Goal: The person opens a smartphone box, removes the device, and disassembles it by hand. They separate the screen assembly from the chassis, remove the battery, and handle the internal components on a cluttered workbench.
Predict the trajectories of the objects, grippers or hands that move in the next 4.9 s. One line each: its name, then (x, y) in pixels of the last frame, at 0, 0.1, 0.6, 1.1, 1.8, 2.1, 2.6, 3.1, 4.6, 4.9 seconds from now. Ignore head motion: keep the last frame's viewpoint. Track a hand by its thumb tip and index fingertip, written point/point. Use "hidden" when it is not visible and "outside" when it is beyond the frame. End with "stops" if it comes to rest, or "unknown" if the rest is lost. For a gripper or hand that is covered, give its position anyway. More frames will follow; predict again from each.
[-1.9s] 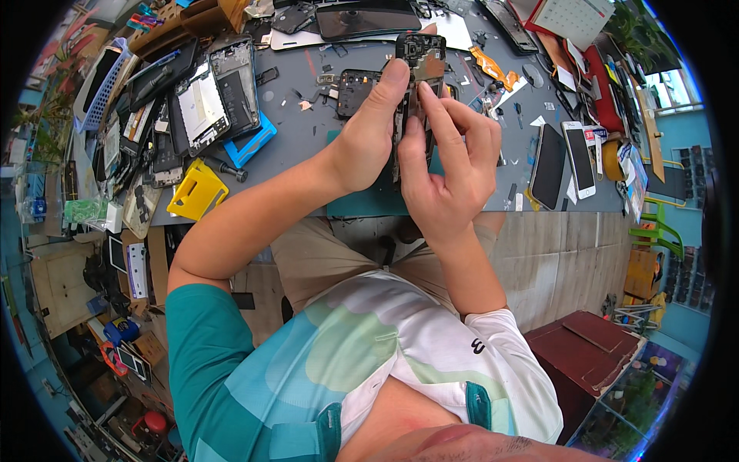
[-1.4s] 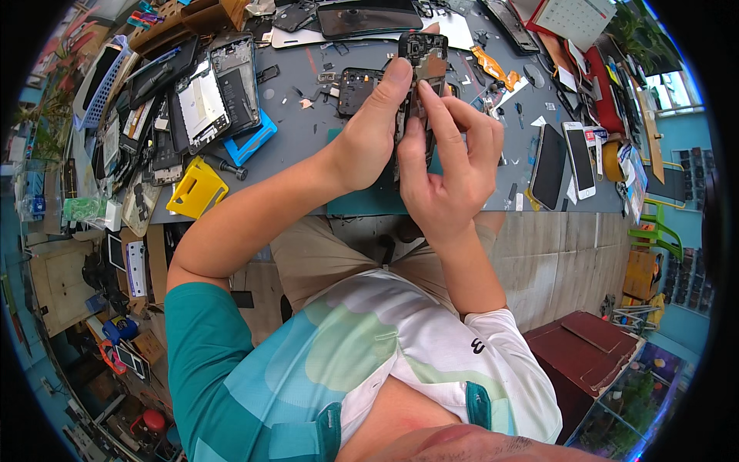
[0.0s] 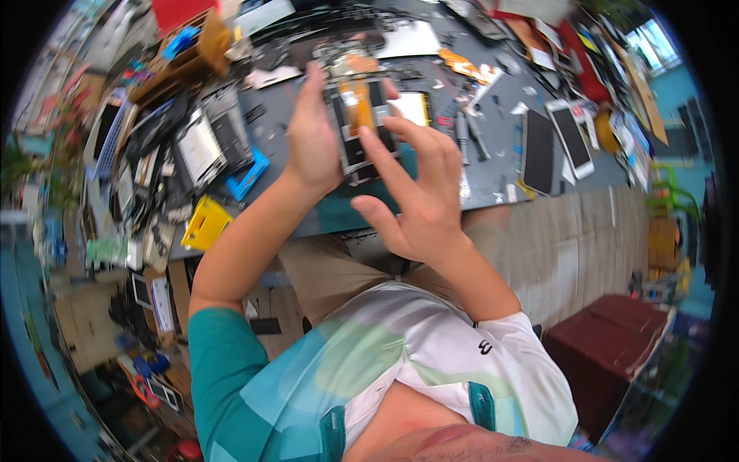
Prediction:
opened smartphone chassis with orange flex cables: (360, 115) (360, 111) (361, 116) (366, 120) stops
left hand: (306, 66)/(372, 55) (305, 65)/(371, 49) (302, 67)/(377, 47) (308, 71)/(383, 54) (322, 76)/(391, 67) (325, 75)/(397, 70) (338, 84)/(393, 63) (318, 75)/(383, 56) (314, 77)/(383, 57) (321, 75)/(388, 62)
right hand: (351, 201)/(367, 133) (349, 209)/(361, 142) (338, 213)/(356, 132) (337, 205)/(359, 124) (343, 190)/(367, 121) (372, 147)/(386, 116) (370, 132)/(389, 124) (376, 160)/(374, 134) (362, 183)/(364, 147) (356, 180)/(365, 142)

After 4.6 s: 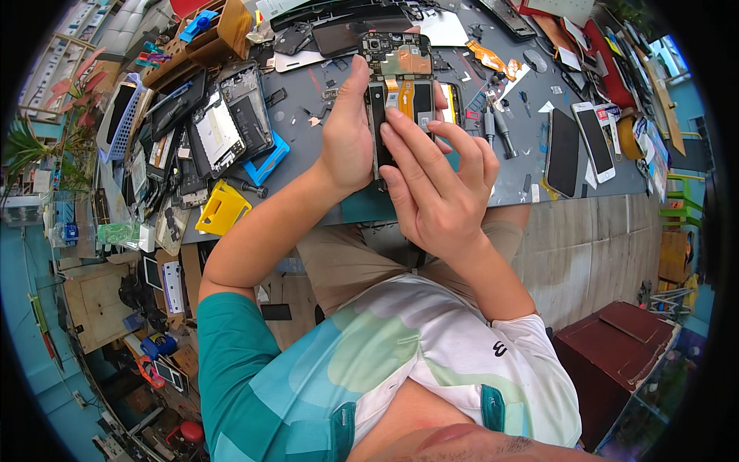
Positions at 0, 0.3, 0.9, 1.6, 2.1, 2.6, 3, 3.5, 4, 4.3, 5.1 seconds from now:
opened smartphone chassis with orange flex cables: (401, 109) (403, 107) (408, 110) (408, 108) (410, 108) (410, 105) (409, 106) (414, 110) (410, 106) (415, 109) (394, 94)
left hand: (346, 57)/(417, 42) (354, 57)/(423, 48) (364, 58)/(427, 55) (363, 57)/(426, 52) (374, 60)/(435, 68) (371, 58)/(431, 60) (367, 54)/(432, 61) (376, 63)/(435, 68) (379, 60)/(438, 60) (383, 61)/(440, 66) (371, 57)/(419, 69)
right hand: (391, 169)/(395, 133) (384, 166)/(396, 128) (371, 170)/(399, 116) (365, 180)/(399, 118) (371, 177)/(406, 111) (370, 182)/(405, 109) unknown

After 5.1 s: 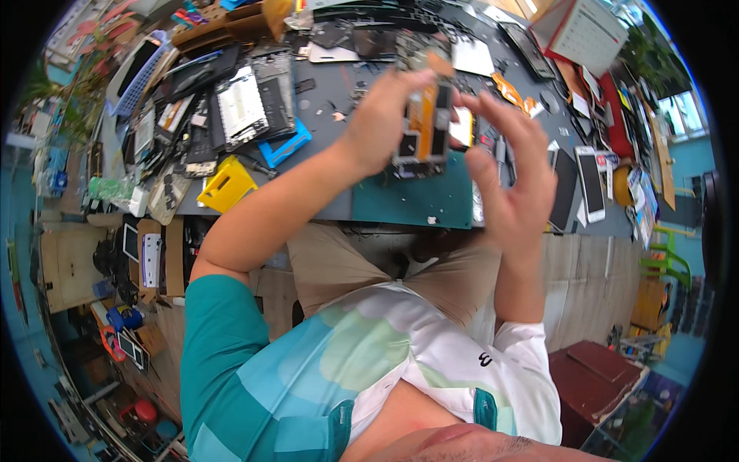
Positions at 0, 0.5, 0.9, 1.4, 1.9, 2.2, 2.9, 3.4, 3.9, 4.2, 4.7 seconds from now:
opened smartphone chassis with orange flex cables: (424, 110) (356, 55) (381, 85) (379, 94) (377, 93) (378, 93) (386, 83) (383, 69) (390, 74) (395, 79) (376, 72)
white phone battery with yellow edges: (460, 127) (460, 127) (460, 127) (451, 117) (453, 119) (454, 108) (462, 29) (442, 24) (452, 41) (456, 46) (438, 32)
left hand: (412, 71)/(450, 92) (325, 19)/(375, 20) (377, 47)/(409, 70) (379, 60)/(405, 82) (377, 59)/(401, 80) (377, 58)/(401, 78) (384, 37)/(413, 52) (407, 53)/(413, 33) (422, 70)/(419, 43) (421, 66)/(425, 49) (396, 50)/(400, 38)
right hand: (460, 148)/(485, 97) (463, 116)/(466, 84) (460, 143)/(458, 101) (456, 146)/(456, 105) (454, 144)/(461, 104) (457, 118)/(461, 105) (472, 49)/(453, 38) (435, 89)/(435, 49) (435, 93)/(439, 46) (447, 79)/(440, 48) (454, 68)/(446, 47)

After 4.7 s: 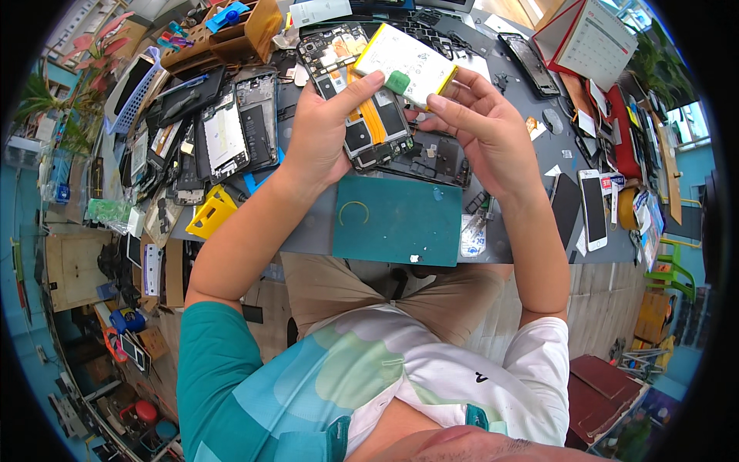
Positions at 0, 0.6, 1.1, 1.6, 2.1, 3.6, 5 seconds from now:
opened smartphone chassis with orange flex cables: (357, 99) (378, 114) (384, 114) (378, 105) (375, 103) (384, 107) (402, 126)
white phone battery with yellow edges: (405, 66) (466, 71) (434, 97) (415, 110) (416, 113) (390, 120) (402, 148)
left hand: (376, 75)/(384, 59) (366, 79)/(419, 81) (385, 114)/(408, 82) (376, 86)/(388, 72) (370, 74)/(391, 70) (400, 89)/(405, 69) (423, 126)/(420, 90)
right hand: (441, 93)/(435, 67) (512, 69)/(505, 49) (467, 82)/(452, 59) (440, 114)/(438, 69) (438, 115)/(437, 73) (418, 117)/(411, 83) (429, 103)/(434, 82)

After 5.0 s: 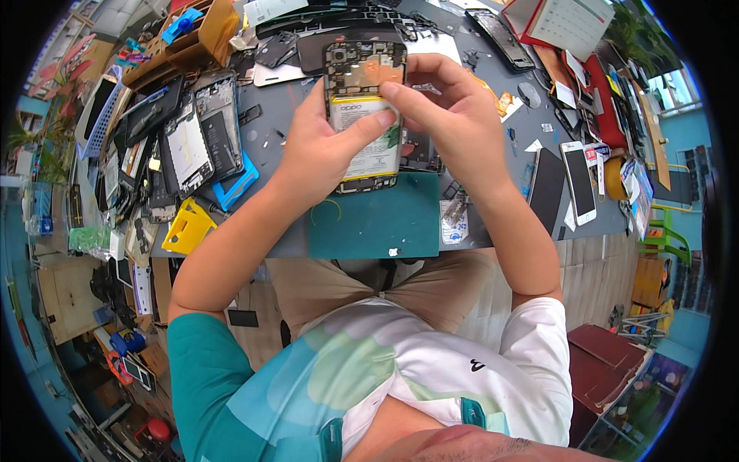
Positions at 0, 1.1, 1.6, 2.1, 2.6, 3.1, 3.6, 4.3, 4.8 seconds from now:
white phone battery with yellow edges: (367, 139) (362, 143) (361, 133) (364, 137) (366, 137) (365, 135) (368, 138) (387, 128) (389, 136)
left hand: (386, 113)/(381, 76) (353, 85)/(373, 82) (350, 76)/(371, 73) (356, 78)/(376, 79) (373, 90)/(382, 81) (352, 79)/(375, 79) (358, 84)/(379, 71) (362, 118)/(323, 23) (365, 133)/(327, 27)
right hand: (390, 88)/(395, 65) (378, 94)/(381, 72) (388, 87)/(387, 60) (387, 91)/(385, 66) (390, 88)/(387, 67) (391, 87)/(387, 64) (392, 89)/(393, 62) (401, 142)/(377, 84) (399, 160)/(371, 92)

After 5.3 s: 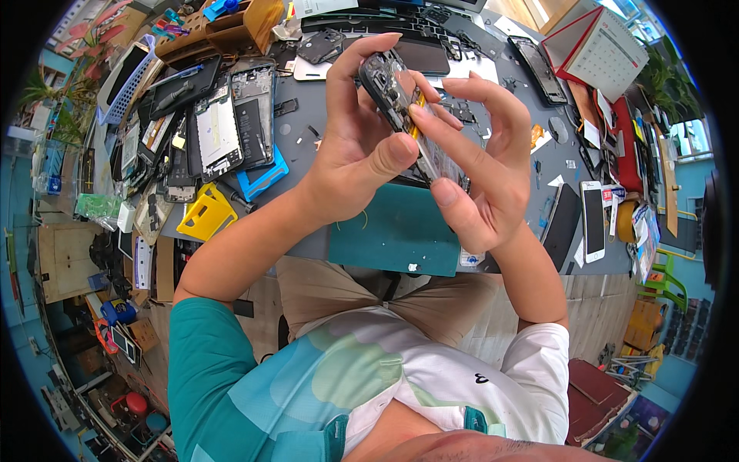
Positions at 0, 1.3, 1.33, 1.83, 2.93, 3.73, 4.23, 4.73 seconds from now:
opened smartphone chassis with orange flex cables: (418, 132) (416, 165) (416, 166) (410, 177) (407, 200) (413, 193) (416, 196) (410, 208)
white phone battery with yellow edges: (436, 158) (424, 202) (424, 202) (405, 202) (398, 225) (403, 219) (405, 221) (393, 234)
left hand: (414, 150)/(385, 31) (386, 145)/(432, 55) (384, 143)/(434, 57) (375, 100)/(463, 77) (412, 150)/(472, 124) (408, 145)/(459, 109) (421, 159)/(463, 116) (424, 172)/(464, 141)
right hand: (436, 189)/(421, 115) (447, 209)/(425, 137) (446, 209)/(425, 138) (429, 218)/(428, 140) (448, 167)/(471, 133) (447, 169)/(452, 148) (445, 173)/(452, 153) (442, 173)/(488, 149)

